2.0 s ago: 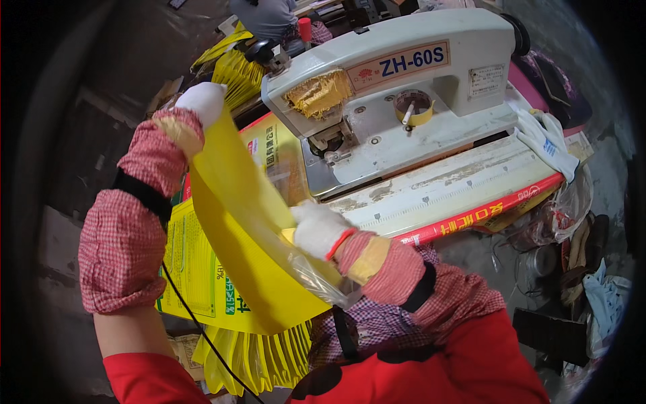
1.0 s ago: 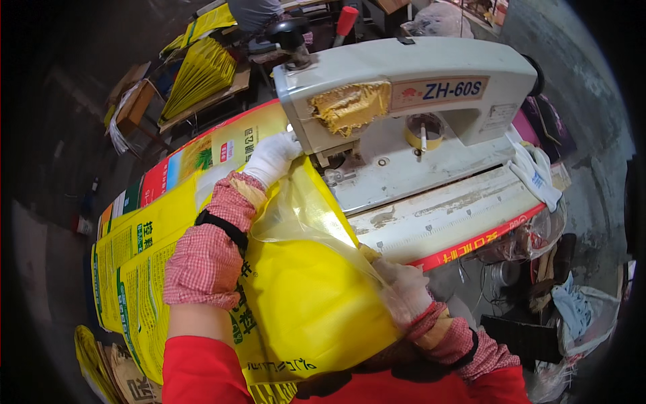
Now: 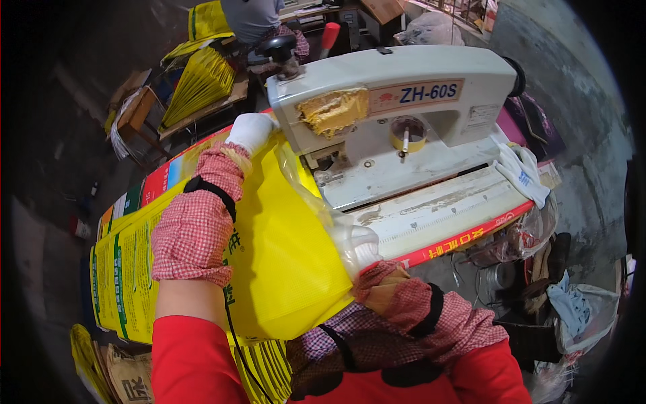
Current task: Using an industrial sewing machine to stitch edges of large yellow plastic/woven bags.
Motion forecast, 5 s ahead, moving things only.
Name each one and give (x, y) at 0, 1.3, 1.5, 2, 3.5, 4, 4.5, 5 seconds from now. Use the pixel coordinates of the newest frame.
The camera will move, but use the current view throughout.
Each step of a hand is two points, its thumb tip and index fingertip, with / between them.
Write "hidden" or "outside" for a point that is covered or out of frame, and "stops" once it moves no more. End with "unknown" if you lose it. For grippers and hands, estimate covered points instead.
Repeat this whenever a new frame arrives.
yellow woven bag with clear liner: (260, 252) (244, 252) (230, 209) (249, 170) (236, 222) (260, 175) (231, 188) (229, 181)
left hand: (267, 133)/(269, 130) (329, 267)/(313, 261) (213, 346)/(199, 332) (261, 287)/(254, 276) (348, 331)/(342, 326) (348, 291)/(339, 270) (270, 298)/(263, 292) (355, 212)/(341, 203)
right hand: (319, 242)/(318, 239) (302, 213)/(301, 207) (299, 210)/(298, 205) (299, 244)/(297, 241) (278, 209)/(282, 199) (248, 219)/(246, 206) (276, 235)/(272, 230) (314, 237)/(309, 221)

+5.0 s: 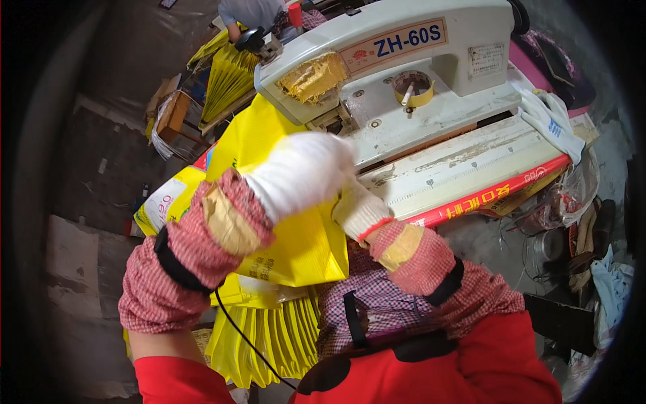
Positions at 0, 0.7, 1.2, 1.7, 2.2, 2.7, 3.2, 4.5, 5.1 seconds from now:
yellow woven bag with clear liner: (242, 157) (233, 197) (231, 188) (233, 195) (238, 195) (241, 198) (240, 196) (240, 192) (237, 191)
left hand: (353, 170)/(343, 163) (316, 205)/(308, 178) (282, 176)/(276, 177) (310, 201)/(313, 195) (323, 170)/(325, 163) (338, 194)/(342, 188) (335, 191)/(338, 188) (301, 200)/(313, 184) (318, 162)/(312, 161)
right hand: (331, 200)/(328, 186) (325, 220)/(324, 228) (327, 226)/(332, 224) (335, 263)/(333, 263) (341, 265)/(340, 266) (346, 265)/(346, 265) (345, 261)/(343, 265) (344, 261)/(341, 267) (329, 267)/(332, 268)

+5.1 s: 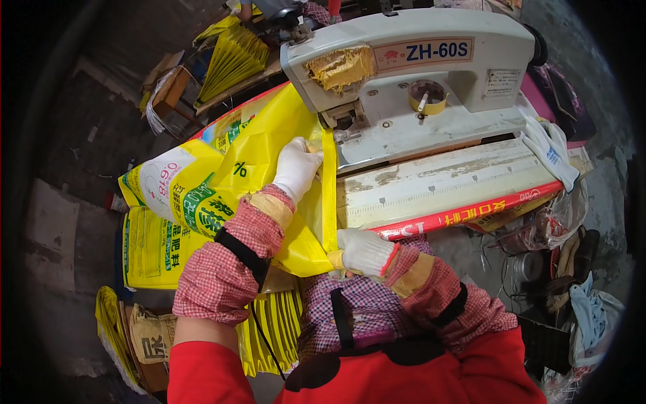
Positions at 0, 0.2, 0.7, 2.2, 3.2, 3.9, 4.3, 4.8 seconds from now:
left hand: (322, 155)/(316, 154) (325, 156)/(322, 154) (300, 156)/(292, 147) (305, 194)/(316, 181) (307, 203)/(322, 182) (309, 163)/(321, 152) (308, 177)/(319, 163) (308, 179)/(321, 168)
right hand: (324, 260)/(325, 262) (328, 260)/(328, 261) (321, 168)/(329, 150) (326, 204)/(325, 210) (346, 168)/(331, 183) (326, 173)/(320, 182) (327, 172)/(320, 180) (323, 177)/(319, 183)

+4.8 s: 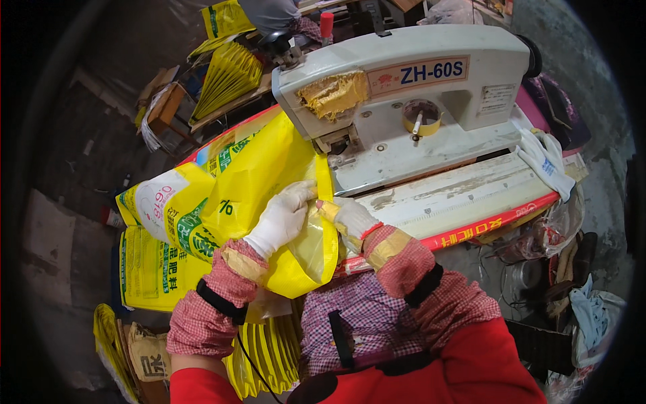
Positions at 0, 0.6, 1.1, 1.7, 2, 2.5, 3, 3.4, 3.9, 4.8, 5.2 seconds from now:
yellow woven bag with clear liner: (227, 202) (227, 200) (227, 200) (224, 204) (224, 202) (222, 205) (227, 197) (232, 212) (230, 175) (170, 181) (183, 207)
left hand: (302, 205)/(314, 193) (302, 171)/(313, 172) (308, 191)/(306, 189) (315, 212)/(320, 194) (306, 226)/(323, 209) (314, 250)/(327, 238) (323, 319)/(319, 285) (320, 306)/(314, 306) (315, 238)/(311, 235) (231, 247)/(230, 244) (97, 163)/(96, 154)
right hand: (317, 202)/(313, 207) (339, 179)/(315, 196) (331, 187)/(325, 208) (332, 176)/(311, 185) (327, 184)/(314, 190) (319, 195)/(315, 201) (319, 207)/(328, 210) (325, 202)/(331, 212) (326, 217)/(334, 216) (303, 204)/(293, 179) (283, 181)/(274, 171)

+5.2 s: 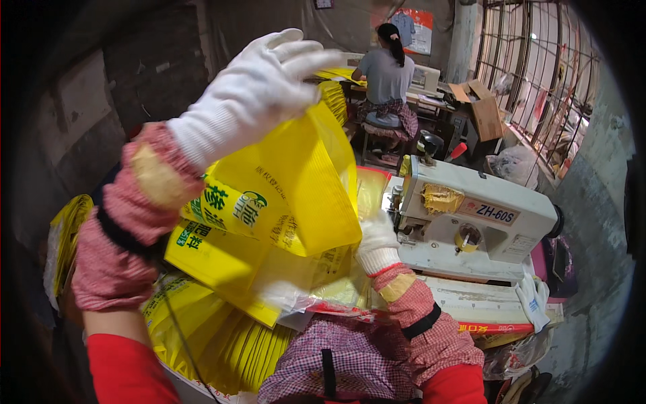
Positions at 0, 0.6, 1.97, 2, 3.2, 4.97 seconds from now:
yellow woven bag with clear liner: (262, 192) (297, 213) (273, 238) (278, 243) (264, 290) (183, 312)
left hand: (292, 112)/(302, 106) (236, 276)/(214, 234) (182, 234)/(180, 232) (181, 236)/(179, 234) (243, 353)/(246, 342) (207, 371)/(215, 377)
right hand: (357, 229)/(354, 218) (406, 229)/(395, 227) (391, 176)/(390, 169) (415, 180)/(414, 174) (368, 290)/(370, 271) (270, 317)/(269, 309)

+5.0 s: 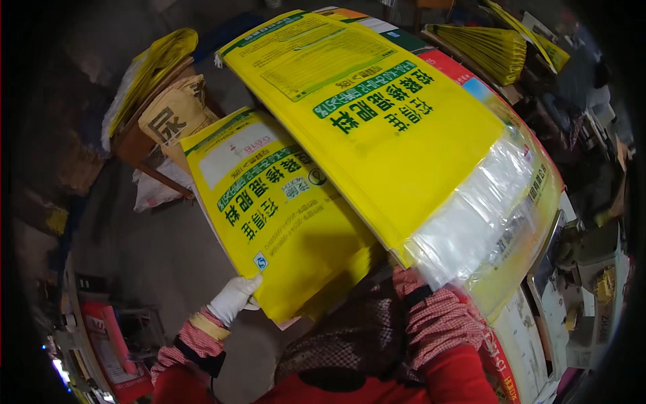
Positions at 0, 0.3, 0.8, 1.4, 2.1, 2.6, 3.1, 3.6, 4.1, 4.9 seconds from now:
yellow woven bag with clear liner: (368, 116) (368, 116) (368, 116) (380, 109) (379, 109) (390, 97) (408, 127) (350, 158) (352, 147) (434, 178)
left hand: (264, 280)/(268, 287) (253, 274)/(239, 242) (396, 251)/(398, 231) (437, 213)/(436, 201) (450, 219)/(440, 198) (459, 134)/(443, 123) (503, 303)/(505, 276) (519, 242)/(516, 241) (525, 191)/(540, 183) (610, 166)/(608, 157)
right hand: (384, 259)/(385, 245) (357, 219)/(363, 204) (380, 314)/(380, 301) (489, 231)/(481, 226) (462, 182)/(452, 190) (471, 199)/(479, 174) (476, 183)/(480, 152) (451, 216)/(447, 185) (468, 178)/(462, 175) (454, 313)/(460, 300)

